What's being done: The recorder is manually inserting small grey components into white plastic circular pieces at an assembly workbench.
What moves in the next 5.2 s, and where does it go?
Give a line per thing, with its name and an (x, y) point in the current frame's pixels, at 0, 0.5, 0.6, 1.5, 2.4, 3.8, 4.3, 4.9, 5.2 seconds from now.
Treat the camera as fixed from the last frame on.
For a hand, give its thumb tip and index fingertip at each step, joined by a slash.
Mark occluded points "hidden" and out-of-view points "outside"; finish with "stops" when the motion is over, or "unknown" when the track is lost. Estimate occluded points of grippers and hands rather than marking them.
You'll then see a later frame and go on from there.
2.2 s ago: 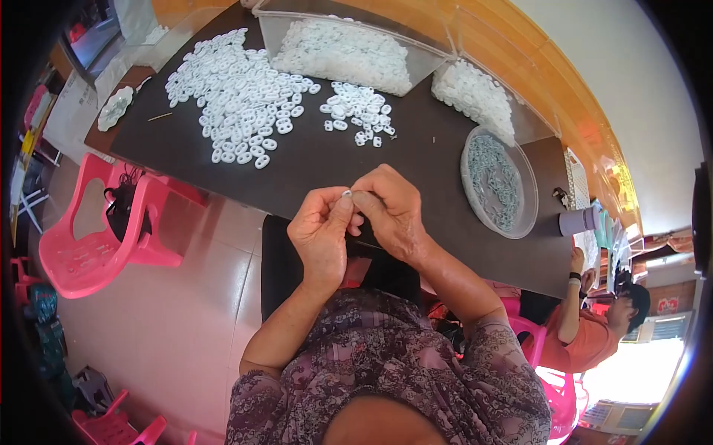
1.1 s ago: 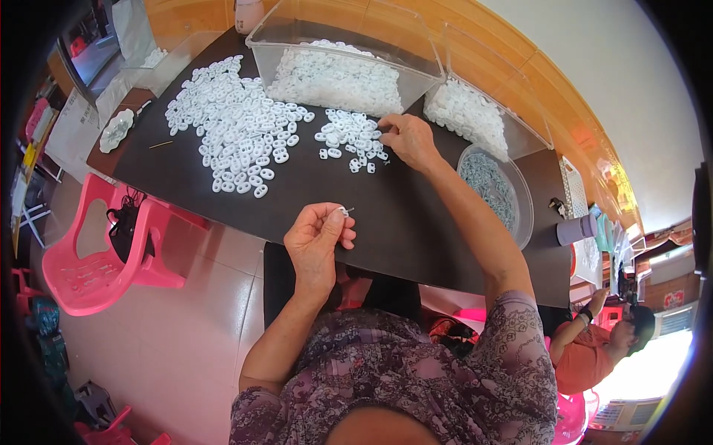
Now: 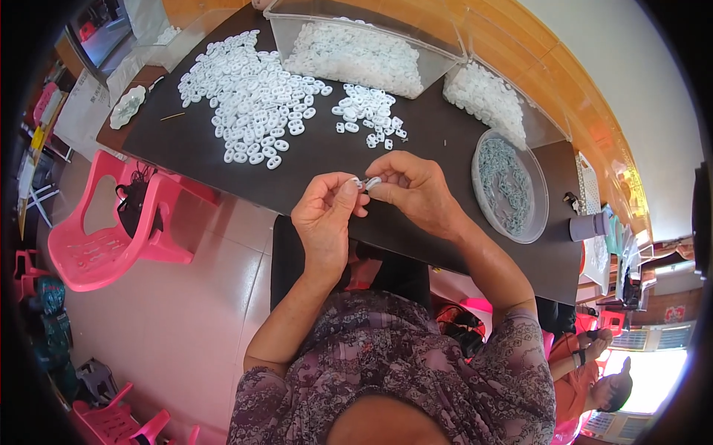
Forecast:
small white square plastic piece: (356, 182) (351, 188) (352, 191) (348, 193) (351, 193) (356, 202) (356, 204) (354, 207) (351, 209)
white oval two-hole plastic piece: (373, 182) (373, 180) (372, 180) (363, 181) (355, 188) (354, 195) (354, 197) (353, 201) (350, 201)
left hand: (351, 182)/(355, 179) (349, 190)/(349, 181) (352, 193)/(350, 183) (350, 195)/(349, 186) (350, 195)/(349, 181) (341, 191)/(343, 180) (346, 200)/(351, 187) (343, 205)/(348, 191) (338, 203)/(341, 190)
right hand: (375, 188)/(374, 180) (379, 181)/(370, 170) (379, 182)/(370, 170) (372, 183)/(365, 174) (369, 188)/(360, 181) (362, 207)/(359, 183) (362, 210)/(361, 185) (359, 212)/(360, 189) (354, 218)/(356, 189)

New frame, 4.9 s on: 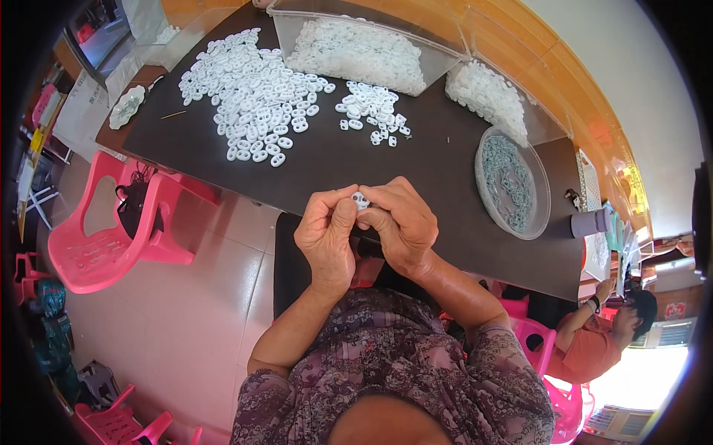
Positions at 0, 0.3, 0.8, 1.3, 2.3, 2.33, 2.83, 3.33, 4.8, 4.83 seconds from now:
small white square plastic piece: (344, 125) (344, 125) (344, 125) (344, 125) hidden hidden hidden (350, 150) (362, 177) (361, 178)
left hand: (350, 201)/(354, 188) (345, 200)/(347, 186) (342, 208)/(345, 190) (344, 213)/(349, 199) (346, 130)/(340, 124) (347, 131)/(340, 126) (326, 128)/(326, 124) (343, 152)/(341, 150) (359, 177)/(362, 172) (359, 178)/(361, 173)
right hand: (365, 209)/(367, 185) (360, 215)/(363, 186) (353, 213)/(363, 191) (349, 215)/(362, 199) (527, 61)/(528, 57) (526, 64)/(525, 60) (458, 124)/(461, 121) (449, 137)/(450, 137) (438, 149)/(439, 148) (432, 154)/(433, 151)

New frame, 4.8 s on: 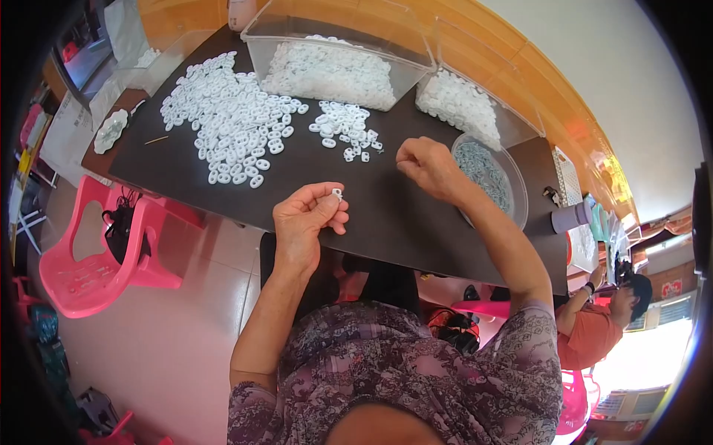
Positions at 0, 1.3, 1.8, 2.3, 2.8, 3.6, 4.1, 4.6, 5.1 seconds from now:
small white square plastic piece: (336, 194) (330, 214) (328, 212) (328, 202) (329, 191) (345, 184) (340, 190) (329, 191) (329, 187)
small grey metal spring: hidden (341, 212) (338, 210) (339, 211) (336, 187) stops
white oval two-hole plastic piece: (329, 142) (329, 142) (329, 142) (329, 142) (329, 142) (329, 142) (329, 142) (343, 143) (359, 145)
left hand: (335, 194)/(338, 189) (334, 212)/(339, 208) (333, 213)/(335, 207) unknown
right hand: (406, 165)/(407, 162) (350, 212)/(350, 201) (346, 212)/(345, 203) (347, 212)/(346, 210) (554, 304)/(551, 300) (643, 334)/(658, 347) (435, 181)/(433, 169) (328, 149)/(333, 142) (363, 152)/(363, 148)

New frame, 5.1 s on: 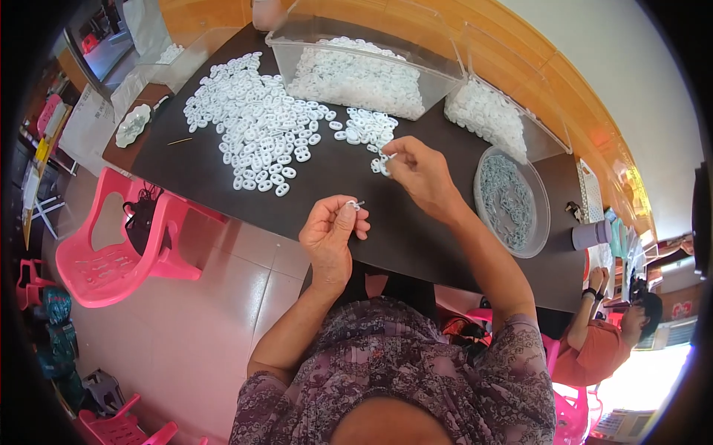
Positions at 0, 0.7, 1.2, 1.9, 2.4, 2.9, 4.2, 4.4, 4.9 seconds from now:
small white square plastic piece: (354, 205) (377, 200) (386, 210) (387, 211) (387, 211) (389, 214) (401, 225) (399, 228) (396, 232)
small grey metal spring: (361, 202) (386, 198) (393, 209) hidden hidden hidden hidden hidden hidden
white oval two-hole plastic piece: (385, 157) (398, 203) (400, 202) (394, 203) (391, 206) (392, 210) (401, 218) (399, 220) (397, 227)
left hand: (348, 206)/(352, 201) (371, 198)/(375, 196) (384, 210)/(384, 204) unknown
right hand: (389, 164)/(389, 161) (401, 204)/(396, 195) (408, 202)/(403, 194) (402, 205)/(397, 195) (401, 210)/(397, 201) (404, 215)/(401, 205) (404, 233)/(410, 208) (401, 237)/(407, 212) (398, 236)/(407, 216)

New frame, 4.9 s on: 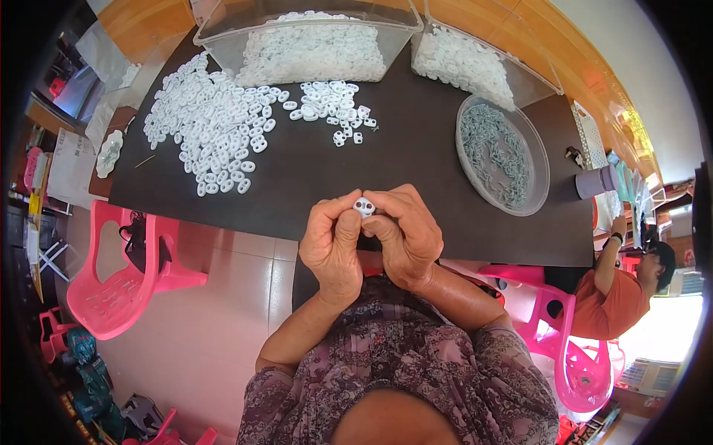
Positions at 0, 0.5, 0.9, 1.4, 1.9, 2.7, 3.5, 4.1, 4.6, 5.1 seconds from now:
small white square plastic piece: (364, 211) (365, 212) (361, 217) (363, 226) (358, 221) hidden hidden hidden hidden hidden
white oval two-hole plastic piece: (364, 205) (365, 204) (361, 211) (363, 220) (358, 216) hidden hidden hidden hidden hidden
small grey metal spring: (375, 129) (375, 129) (375, 129) (375, 129) (375, 129) (375, 129) hidden hidden hidden (358, 137)
left hand: (352, 214)/(354, 197) (353, 212)/(356, 194) (350, 220)/(353, 202) (353, 228)/(354, 210) (347, 222)/(350, 207) (340, 140)/(334, 133) (326, 136)/(317, 132) (336, 154)/(336, 146) (353, 147)/(352, 147) (354, 137)/(354, 148)
right hand: (369, 214)/(372, 192) (362, 223)/(371, 194) (361, 223)/(367, 201) (359, 228)/(369, 210) (358, 222)/(364, 209) (486, 14)/(487, 8) (383, 129)/(382, 124) (373, 139)/(375, 139) (361, 149)/(360, 149) (362, 142)/(363, 133)

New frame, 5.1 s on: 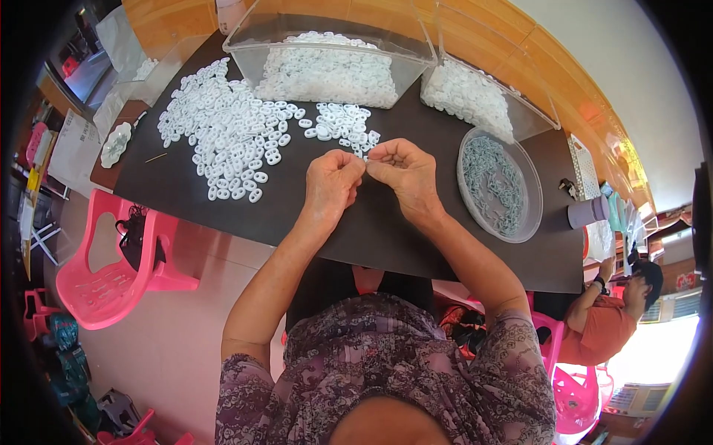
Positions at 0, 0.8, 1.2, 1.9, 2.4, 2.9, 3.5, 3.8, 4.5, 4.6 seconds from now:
small white square plastic piece: hidden hidden hidden (350, 187) (346, 194) (348, 203) (353, 209) stops
small grey metal spring: (367, 160) (380, 158) (390, 159) (368, 186) (359, 199) (358, 202) (357, 209) stops
left hand: (363, 161)/(362, 170) (368, 145)/(364, 149) (358, 138)/(357, 136) (353, 188)/(356, 182) (353, 195)/(352, 187) (352, 205)/(351, 195) (354, 209)/(356, 209) (355, 213)/(356, 214) stops
right hand: (370, 166)/(372, 157) (383, 158)/(385, 147) (395, 159)/(394, 151) (376, 188)/(375, 172) (367, 202)/(367, 184) (369, 203)/(369, 185) (367, 211)/(367, 193) (366, 214)/(365, 199) (364, 214)/(361, 207) (363, 214)/(361, 209)

